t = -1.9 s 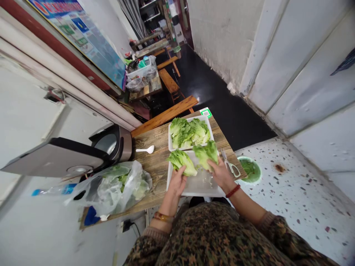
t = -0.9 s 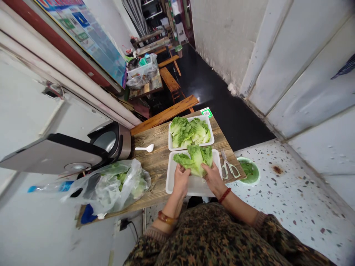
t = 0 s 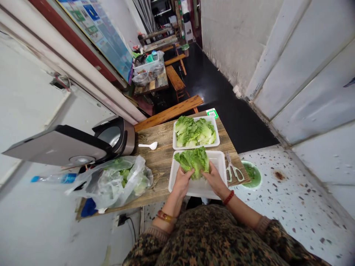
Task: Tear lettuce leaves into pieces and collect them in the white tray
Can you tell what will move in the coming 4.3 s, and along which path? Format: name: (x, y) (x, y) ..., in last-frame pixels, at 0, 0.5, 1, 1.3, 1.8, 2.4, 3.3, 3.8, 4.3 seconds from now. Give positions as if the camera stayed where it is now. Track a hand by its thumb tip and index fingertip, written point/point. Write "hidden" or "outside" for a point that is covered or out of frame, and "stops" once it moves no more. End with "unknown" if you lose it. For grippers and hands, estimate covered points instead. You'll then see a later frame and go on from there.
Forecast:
bunch of lettuce leaves: (193, 161) (194, 157) (200, 126) (198, 128) (204, 129) (201, 128) hidden hidden hidden
left hand: (195, 168)/(190, 161) (196, 171)/(195, 158) (178, 159)/(180, 153) (174, 156)/(176, 152) (170, 157)/(171, 154) (177, 163)/(177, 160) (172, 172)/(170, 169) (174, 176)/(174, 174) (176, 176)/(176, 173)
right hand: (200, 171)/(201, 160) (192, 170)/(198, 151) (195, 135)/(204, 123) (192, 135)/(198, 121) (192, 133)/(194, 125) (199, 146)/(196, 143) (193, 176)/(191, 168) (208, 173)/(204, 170) (201, 169)/(200, 163)

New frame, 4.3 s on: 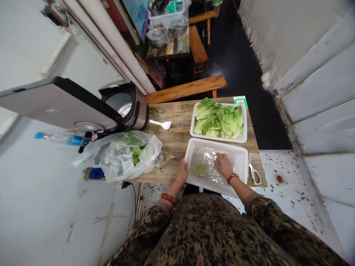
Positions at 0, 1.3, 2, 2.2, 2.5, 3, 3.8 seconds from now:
small lettuce scraps: (200, 170) (190, 171) (202, 169) (207, 165) (197, 152) (196, 162) hidden
right hand: (216, 161)/(214, 155) (187, 174)/(188, 172) (199, 166)/(199, 169) (203, 157)/(203, 162) (197, 154)/(196, 155) (195, 159)/(196, 162) (203, 156)/(203, 160)

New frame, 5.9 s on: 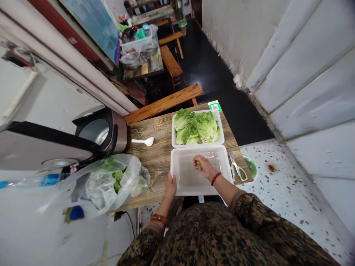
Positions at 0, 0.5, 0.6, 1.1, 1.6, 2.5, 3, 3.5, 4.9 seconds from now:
small lettuce scraps: (198, 165) (231, 167) (239, 167) (271, 169) hidden hidden hidden hidden hidden
scissors with pale green handles: (236, 167) (236, 167) (236, 167) (236, 167) (236, 167) (236, 167) (227, 160) (215, 151) (142, 179)
translucent plastic bag of greens: (105, 183) (105, 183) (105, 183) (105, 183) (105, 183) (105, 183) (105, 183) (105, 183) (109, 193)
left hand: (174, 175)/(173, 169) (175, 170)/(167, 163) (183, 168)/(175, 159) (204, 171)/(198, 160) (205, 171)/(199, 161) (193, 175)/(190, 166) (188, 182)/(184, 172) (135, 193)/(125, 191) (100, 206)/(95, 193)
right hand: (194, 159)/(195, 159) (214, 159)/(213, 165) (236, 158)/(232, 165) (277, 159)/(273, 162) (290, 163)/(284, 168) (236, 167)/(237, 158) unknown

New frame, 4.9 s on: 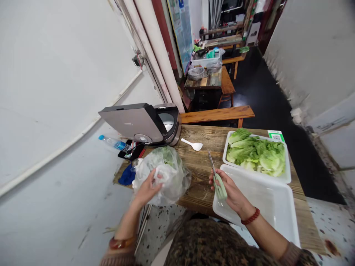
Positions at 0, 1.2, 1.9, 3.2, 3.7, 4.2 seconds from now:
scissors with pale green handles: (217, 179) (198, 172) (172, 174) (214, 169) (212, 168) (207, 163)
translucent plastic bag of greens: (163, 174) (159, 171) (164, 175) (168, 173) (178, 178) (175, 177)
left hand: (161, 183)/(156, 169) (133, 166)/(134, 162) (165, 170)/(165, 152) (124, 159)/(118, 150) (163, 184)/(169, 175) (162, 191)/(158, 189)
right hand: (214, 180)/(213, 173) (194, 170)/(191, 167) (166, 178)/(171, 170) (205, 174)/(210, 166) (203, 173)/(209, 166) (199, 170)/(204, 162)

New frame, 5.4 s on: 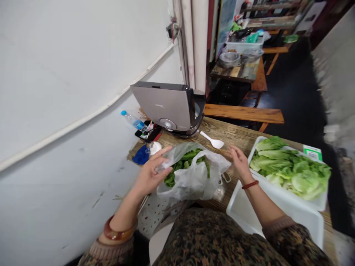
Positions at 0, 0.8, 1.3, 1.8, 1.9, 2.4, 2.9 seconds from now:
translucent plastic bag of greens: (190, 172) (196, 173) (197, 170) (192, 174) (191, 175) (194, 175) (191, 172)
left hand: (174, 167)/(174, 167) (191, 163)/(185, 164) (188, 160)/(184, 157) (202, 163)/(201, 160) (194, 163)/(193, 152) (184, 174)/(188, 152) (191, 163)/(194, 165)
right hand: (234, 148)/(230, 142) (193, 177)/(192, 166) (197, 159)/(191, 158) unknown

